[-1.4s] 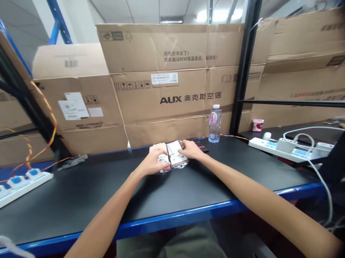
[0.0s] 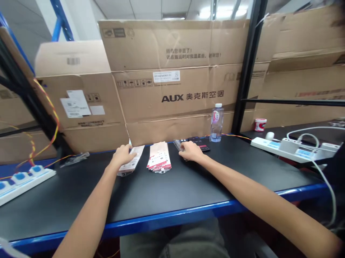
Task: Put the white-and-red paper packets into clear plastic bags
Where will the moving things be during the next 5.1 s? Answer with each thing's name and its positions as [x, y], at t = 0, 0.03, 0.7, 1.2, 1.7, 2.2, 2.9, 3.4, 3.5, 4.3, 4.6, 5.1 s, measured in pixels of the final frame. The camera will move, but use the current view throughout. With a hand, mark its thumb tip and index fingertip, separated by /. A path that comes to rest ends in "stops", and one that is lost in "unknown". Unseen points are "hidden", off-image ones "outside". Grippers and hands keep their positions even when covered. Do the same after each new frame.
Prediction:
white-and-red paper packet: [131, 159] [131, 159] [128, 161] [124, 163] stops
white-and-red paper packet: [159, 155] [159, 155] [152, 146] [143, 142] [145, 142] [148, 141] [145, 143] [145, 144] [147, 144] [153, 146] [155, 147] [150, 145]
clear plastic stencil ruler: [178, 145] [178, 145] [173, 135] [156, 146] [159, 148] [161, 140] [159, 140] [159, 143] [160, 143] [158, 140] [159, 141] hidden
left hand: [137, 154]/[134, 150] [141, 153]/[138, 150] [152, 151]/[152, 149] [148, 147]/[148, 143] [149, 147]/[149, 144] [151, 147]/[150, 143] [148, 143]/[143, 140] [146, 144]/[143, 142] [147, 145]/[145, 142] [157, 148]/[154, 143] [158, 148]/[154, 143] [155, 143]/[150, 141]
right hand: [182, 153]/[181, 149] [183, 152]/[181, 149] [184, 138]/[180, 137] [169, 159]/[160, 157] [169, 158]/[161, 156] [169, 153]/[164, 149] [168, 152]/[167, 145] [168, 156]/[165, 149] [169, 155]/[166, 148] [164, 160]/[168, 151] [164, 154]/[165, 155] [163, 157]/[161, 149]

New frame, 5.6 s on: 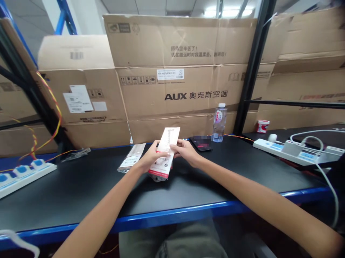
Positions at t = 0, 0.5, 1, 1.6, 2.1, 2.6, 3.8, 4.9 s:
white-and-red paper packet: [166, 152] [133, 149] [131, 157] [127, 159] stops
white-and-red paper packet: hidden [162, 153] [162, 153] [158, 150] [150, 138] [146, 134] [149, 136] [152, 134]
clear plastic stencil ruler: hidden [181, 146] [184, 149] [178, 143] [169, 154] [165, 150] hidden [168, 137]
left hand: [170, 154]/[166, 144] [139, 150]/[135, 142] [139, 149]/[136, 144] [157, 155]/[154, 151] [153, 144]/[150, 142] [152, 144]/[149, 140] [153, 145]/[149, 141] [157, 144]/[151, 139]
right hand: [170, 146]/[169, 144] [179, 152]/[179, 149] [185, 151]/[184, 148] [184, 143]/[181, 139] [173, 157]/[170, 154] [168, 153]/[165, 147] [169, 160]/[163, 158] [170, 151]/[172, 146]

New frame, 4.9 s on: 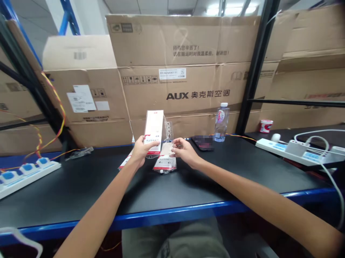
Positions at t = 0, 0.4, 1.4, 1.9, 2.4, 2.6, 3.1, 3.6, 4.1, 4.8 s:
white-and-red paper packet: [154, 133] [154, 133] [164, 135] [168, 140] [169, 141] [170, 139] [171, 140] [164, 136] [164, 139] [167, 142]
clear plastic stencil ruler: [169, 136] [171, 145] [176, 143] [178, 140] [177, 140] [176, 136] hidden hidden hidden hidden
left hand: [159, 143]/[152, 138] [157, 142]/[153, 138] [164, 148]/[159, 142] [168, 151]/[163, 146] [169, 153]/[162, 147] [173, 160]/[165, 146] [178, 162]/[171, 140] [174, 153]/[167, 140] [170, 149]/[167, 139] [172, 150]/[164, 139]
right hand: [172, 150]/[173, 145] [172, 152]/[171, 147] [171, 144]/[174, 152] [174, 139]/[177, 145] [175, 139]/[175, 147] [175, 138]/[175, 147] [174, 140]/[178, 148] [174, 150]/[170, 143] [170, 151]/[167, 142] [176, 136]/[175, 139]

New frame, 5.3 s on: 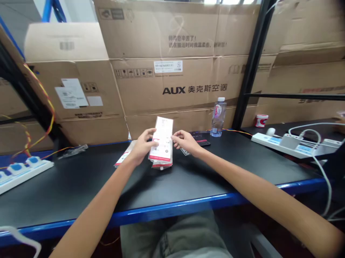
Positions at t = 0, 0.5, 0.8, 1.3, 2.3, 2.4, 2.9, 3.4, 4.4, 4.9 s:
white-and-red paper packet: [162, 140] [129, 149] [130, 152] [128, 144] [132, 151] [133, 151] [127, 153] stops
white-and-red paper packet: hidden [163, 153] [163, 153] [163, 153] [163, 153] [163, 153] [163, 152] [160, 147] [155, 155] [158, 158]
clear plastic stencil ruler: hidden [179, 144] [183, 146] [182, 142] [179, 139] [179, 138] [172, 141] [172, 141] [169, 140] [161, 140]
left hand: [159, 144]/[156, 131] [127, 148]/[123, 137] [130, 150]/[124, 146] [135, 142]/[127, 142] [140, 146]/[128, 144] [143, 144]/[134, 142] [158, 153]/[154, 146] [156, 153]/[155, 151] [171, 156]/[177, 150] [151, 153]/[153, 154]
right hand: [173, 139]/[175, 138] [183, 148]/[182, 145] [186, 143]/[184, 141] [187, 139]/[184, 137] [184, 138]/[182, 135] [182, 137]/[182, 135] [175, 145]/[176, 138] [174, 147]/[175, 140] [171, 144]/[174, 146] [171, 152]/[170, 147]

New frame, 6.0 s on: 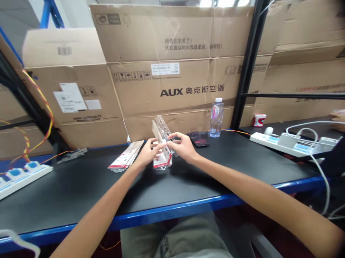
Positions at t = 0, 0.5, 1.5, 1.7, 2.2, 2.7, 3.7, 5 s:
white-and-red paper packet: [160, 138] [159, 138] [170, 136] [173, 133] [171, 133] [151, 136] [142, 134] [155, 138]
clear plastic stencil ruler: [167, 134] [167, 134] [161, 131] [160, 132] [174, 148] [172, 129] [158, 141] [163, 149]
left hand: [165, 144]/[160, 141] [164, 144]/[159, 140] [166, 151]/[166, 135] [172, 156]/[171, 136] [163, 144]/[163, 139] [152, 143]/[145, 139] [145, 142]/[136, 139] [155, 146]/[148, 141]
right hand: [168, 144]/[168, 140] [168, 144]/[170, 139] [168, 144]/[168, 139] [167, 144]/[166, 141] [168, 148]/[166, 143] [170, 144]/[171, 129] [164, 157]/[160, 138] [160, 165]/[159, 139]

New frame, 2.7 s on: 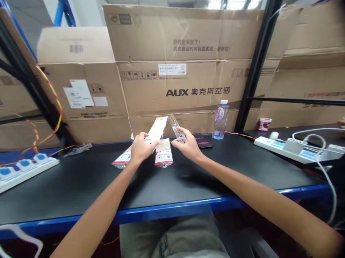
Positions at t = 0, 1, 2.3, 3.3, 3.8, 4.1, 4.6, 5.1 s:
white-and-red paper packet: [155, 134] [146, 132] [159, 136] [170, 139] [172, 144] [171, 144] [171, 146] [170, 137]
clear plastic stencil ruler: [176, 128] [163, 139] [167, 148] hidden hidden hidden hidden hidden
left hand: [156, 141]/[149, 137] [148, 140]/[140, 136] [159, 145]/[152, 139] [165, 154]/[165, 144] [166, 154]/[167, 147] [163, 148]/[167, 144] [159, 143]/[169, 146] [167, 151]/[165, 141]
right hand: [174, 143]/[175, 128] [168, 156]/[164, 137] [163, 163]/[163, 138] [166, 153]/[168, 144] [167, 152]/[173, 142] [169, 147]/[170, 144] [173, 146]/[167, 142] [176, 137]/[179, 129]

